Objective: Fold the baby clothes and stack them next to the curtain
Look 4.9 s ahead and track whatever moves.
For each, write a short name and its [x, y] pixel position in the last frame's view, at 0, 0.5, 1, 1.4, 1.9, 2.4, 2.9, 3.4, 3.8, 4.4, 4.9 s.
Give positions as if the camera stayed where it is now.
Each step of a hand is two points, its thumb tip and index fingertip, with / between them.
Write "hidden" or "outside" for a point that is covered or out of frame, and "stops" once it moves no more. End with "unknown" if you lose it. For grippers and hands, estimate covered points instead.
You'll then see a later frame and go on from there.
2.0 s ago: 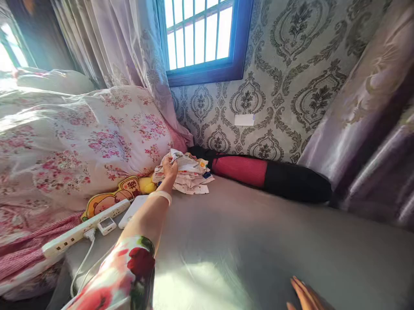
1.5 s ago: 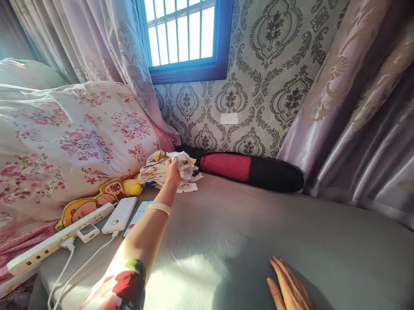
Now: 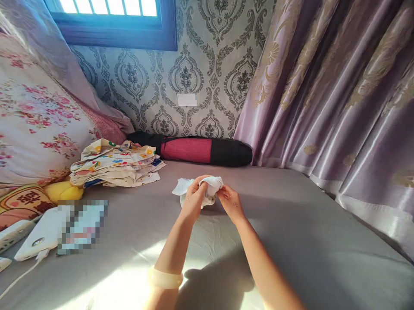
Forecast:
white baby shirt with bear print: [206, 189] [226, 189] [227, 206] [225, 210] [227, 208] [236, 203] [239, 204] [232, 206] [231, 207] [223, 210] [226, 185]
left hand: [210, 181]/[211, 179] [216, 188]/[215, 179] [215, 182]/[216, 183] [221, 186]/[221, 191] [216, 184]/[210, 186] [233, 216]/[226, 209] [219, 197]/[215, 196] [207, 185]/[203, 186] [207, 181]/[204, 183] [192, 165]/[190, 167] [195, 144]/[192, 146]
right hand: [215, 189]/[213, 187] [249, 178]/[244, 179] [243, 184]/[249, 199] [230, 189]/[223, 189] [239, 185]/[236, 187] [251, 183]/[248, 185] [254, 183]/[251, 185] [247, 185]/[243, 187] [250, 182]/[246, 185] [269, 181]/[263, 178] [270, 160]/[266, 162]

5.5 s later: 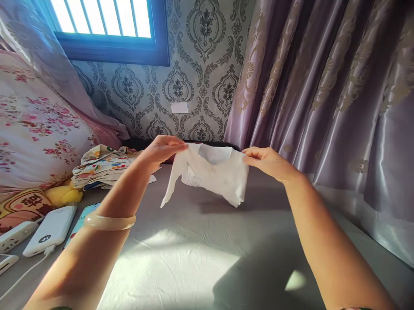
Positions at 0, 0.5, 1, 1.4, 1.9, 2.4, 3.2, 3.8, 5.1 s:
white baby shirt with bear print: [212, 174] [214, 179] [213, 174] [212, 182] [211, 167] [209, 179] [210, 232] [208, 233] [207, 221]
left hand: [187, 147]/[185, 149] [193, 152]/[191, 154] [194, 148]/[192, 151] [193, 148]/[191, 151] [189, 141]/[188, 144] [181, 146]/[184, 147] [185, 166]/[185, 169] [192, 186]/[192, 188] [199, 182]/[197, 183]
right hand: [243, 157]/[242, 161] [246, 162]/[241, 164] [245, 159]/[241, 161] [242, 157]/[241, 159] [242, 147]/[241, 151] [245, 156]/[243, 157] [236, 171]/[237, 175] [228, 192]/[226, 194] [221, 185]/[218, 186]

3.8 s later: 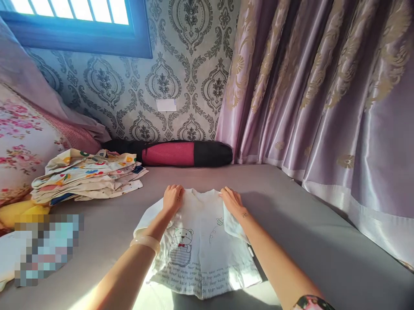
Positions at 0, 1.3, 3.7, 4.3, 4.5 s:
white baby shirt with bear print: [202, 241] [201, 227] stops
left hand: [183, 190]/[183, 193] [191, 185]/[189, 186] [139, 203]/[138, 197] [140, 201]/[140, 197] [162, 198]/[165, 195]
right hand: [221, 194]/[220, 197] [214, 187]/[211, 188] [271, 212]/[267, 204] [275, 209]/[267, 207] [266, 206]/[259, 200]

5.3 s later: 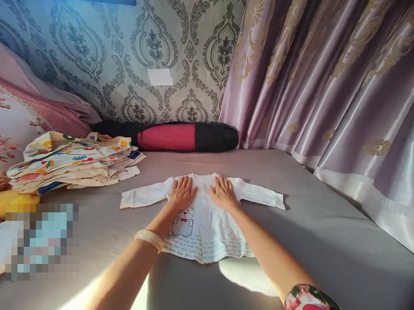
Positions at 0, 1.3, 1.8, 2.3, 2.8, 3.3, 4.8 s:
left hand: [195, 188]/[191, 179] [170, 228]/[166, 221] [201, 262]/[197, 245] [199, 240]/[193, 252] [202, 235]/[202, 235] [208, 251]/[213, 225] [209, 243]/[210, 219]
right hand: [210, 187]/[216, 177] [242, 239]/[258, 243] [224, 252]/[219, 243] [221, 228]/[223, 242] [222, 232]/[215, 235] [212, 231]/[208, 213] [216, 173]/[215, 173]

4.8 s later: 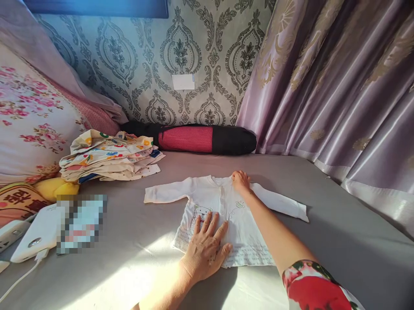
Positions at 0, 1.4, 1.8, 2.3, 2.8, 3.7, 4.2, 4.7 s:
left hand: [229, 248]/[229, 224] [191, 207]/[193, 205] [186, 198]/[186, 202] [187, 196]/[186, 195] [195, 203]/[194, 197] [218, 225]/[213, 210] [234, 231]/[229, 211] [240, 211]/[236, 210]
right hand: [233, 177]/[231, 177] [212, 183]/[209, 177] [197, 218]/[197, 203] [190, 228]/[191, 208] [204, 220]/[203, 203] [233, 225]/[232, 207] [241, 223]/[240, 207] [254, 211]/[247, 208]

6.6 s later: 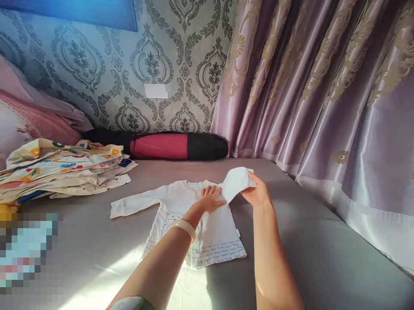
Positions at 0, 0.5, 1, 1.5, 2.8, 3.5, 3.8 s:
right hand: [246, 173]/[245, 171] [222, 176]/[223, 175] [218, 175]/[218, 177] [203, 181]/[204, 184] [197, 196]/[203, 188] [211, 192]/[216, 184] [201, 193]/[201, 184]

